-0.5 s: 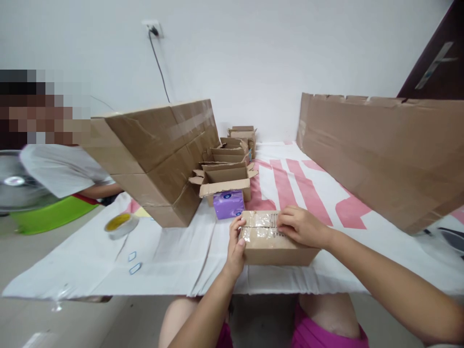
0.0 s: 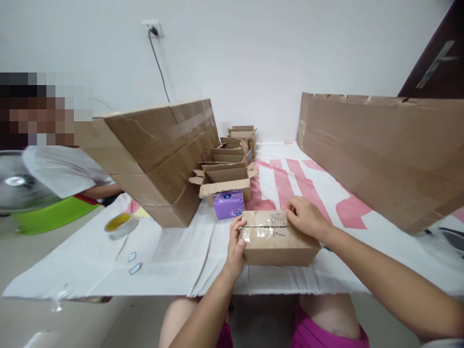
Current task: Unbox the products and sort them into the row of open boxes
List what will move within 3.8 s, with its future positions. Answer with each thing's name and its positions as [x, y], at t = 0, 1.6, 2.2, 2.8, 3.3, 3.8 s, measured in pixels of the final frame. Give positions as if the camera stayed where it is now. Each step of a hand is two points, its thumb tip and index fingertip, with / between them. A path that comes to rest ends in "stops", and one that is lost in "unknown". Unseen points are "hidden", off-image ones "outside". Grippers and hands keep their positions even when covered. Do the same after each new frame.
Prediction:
small cardboard box with printed top: [278, 240] [279, 238] [279, 239] [281, 236] [270, 237] [269, 231]
left hand: [242, 239]/[245, 223] [242, 240]/[244, 223] [241, 243]/[238, 223] [224, 235]/[232, 230] [228, 244]/[234, 228] [250, 253]/[235, 227]
right hand: [291, 210]/[290, 213] [333, 328]/[332, 333] [318, 227]/[316, 220] [292, 235]/[286, 210] [290, 279]/[293, 262] [265, 255]/[264, 241]

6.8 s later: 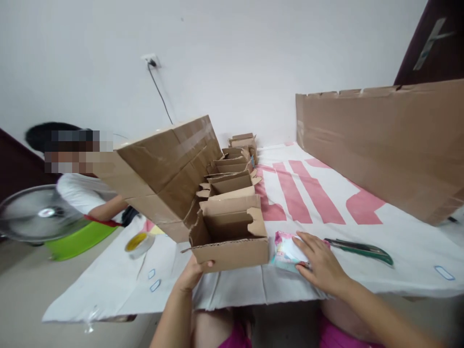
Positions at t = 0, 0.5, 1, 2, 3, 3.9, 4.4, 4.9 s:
small cardboard box with printed top: [229, 235] [228, 225] stops
pink wet wipes pack: [292, 251] [293, 251] [297, 253] [306, 199] [277, 276] [228, 264] stops
left hand: [213, 261]/[212, 248] [224, 267]/[217, 271] [285, 262]/[275, 243] unknown
right hand: [300, 262]/[292, 240] [301, 264]/[293, 241] [301, 269]/[297, 247] [329, 194]/[323, 192] [299, 289]/[298, 256] [293, 291]/[288, 280] [292, 291]/[287, 283] [293, 291]/[287, 285]

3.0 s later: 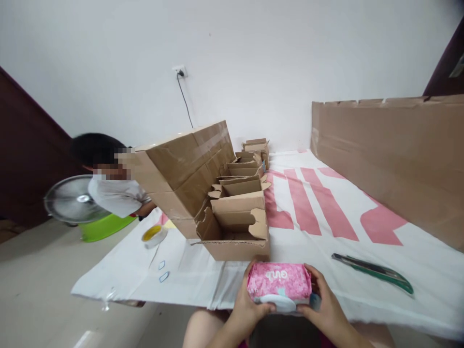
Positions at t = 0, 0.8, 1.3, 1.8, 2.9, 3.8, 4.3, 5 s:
small cardboard box with printed top: [235, 230] [235, 230] [235, 230] [235, 230] [235, 230] [235, 230] [235, 230] [234, 218]
pink wet wipes pack: [280, 285] [232, 266] [233, 265] [233, 264] [235, 264] [234, 266] [235, 266] [236, 263]
left hand: [274, 307]/[255, 261] [226, 278]/[214, 252] [226, 275]/[212, 253] [227, 276]/[218, 256] [228, 274]/[209, 256] [248, 277]/[248, 257] [247, 277]/[247, 258] [247, 271]/[248, 254]
right hand: [303, 304]/[304, 268] [295, 304]/[291, 291] [295, 304]/[290, 294] [295, 304]/[290, 297] [296, 303]/[290, 298] [294, 301]/[289, 293] [271, 249]/[269, 219] [264, 250]/[266, 215]

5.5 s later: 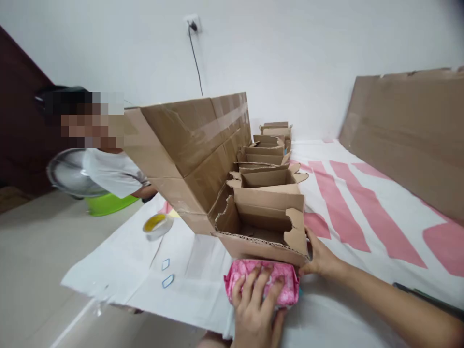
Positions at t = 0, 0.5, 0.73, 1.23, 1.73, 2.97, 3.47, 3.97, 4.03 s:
pink wet wipes pack: [262, 284] [260, 281] [262, 278] [261, 273] [263, 267] [264, 250] stops
left hand: [282, 302]/[282, 280] [278, 302]/[282, 282] [279, 304]/[282, 282] [280, 306]/[282, 276] [280, 304]/[282, 270] unknown
right hand: [299, 273]/[297, 219] [296, 279]/[297, 221] [292, 274]/[295, 226] [350, 345]/[334, 303] [351, 345]/[335, 303] [348, 339]/[335, 305] outside/[330, 344] outside/[425, 333] outside/[425, 336]

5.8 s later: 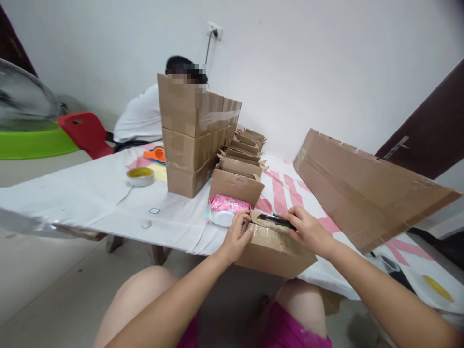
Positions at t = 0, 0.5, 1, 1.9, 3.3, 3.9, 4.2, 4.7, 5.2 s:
green utility knife: [280, 221] [285, 228] [291, 230] [312, 232] [323, 235] [328, 263] hidden hidden hidden
left hand: [252, 228]/[251, 223] [252, 227]/[251, 223] [252, 227]/[252, 223] [252, 226]/[253, 221] [253, 227]/[256, 218] [256, 231]/[257, 224] [260, 244]/[258, 237] [249, 263]/[253, 210] [253, 247]/[253, 227]
right hand: [292, 227]/[279, 217] [298, 230]/[286, 227] [306, 234]/[292, 231] [326, 239]/[313, 230] [328, 241]/[321, 229] [319, 231]/[313, 233] [302, 270]/[297, 237] [299, 270]/[293, 232] [305, 271]/[297, 236]

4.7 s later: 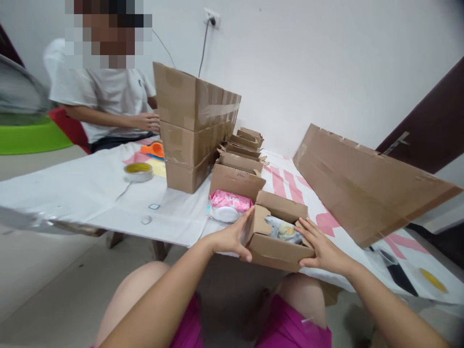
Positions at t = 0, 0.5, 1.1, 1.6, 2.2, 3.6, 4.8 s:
small cardboard box with wide tape: [279, 235] [282, 238] [281, 237] [280, 236] [279, 236] [279, 237] [288, 239]
left hand: [251, 258]/[254, 206] [255, 242]/[254, 223] [253, 241]/[249, 228] [252, 240]/[248, 230] [253, 240]/[247, 232] [247, 223]/[242, 220] [259, 229]/[257, 219]

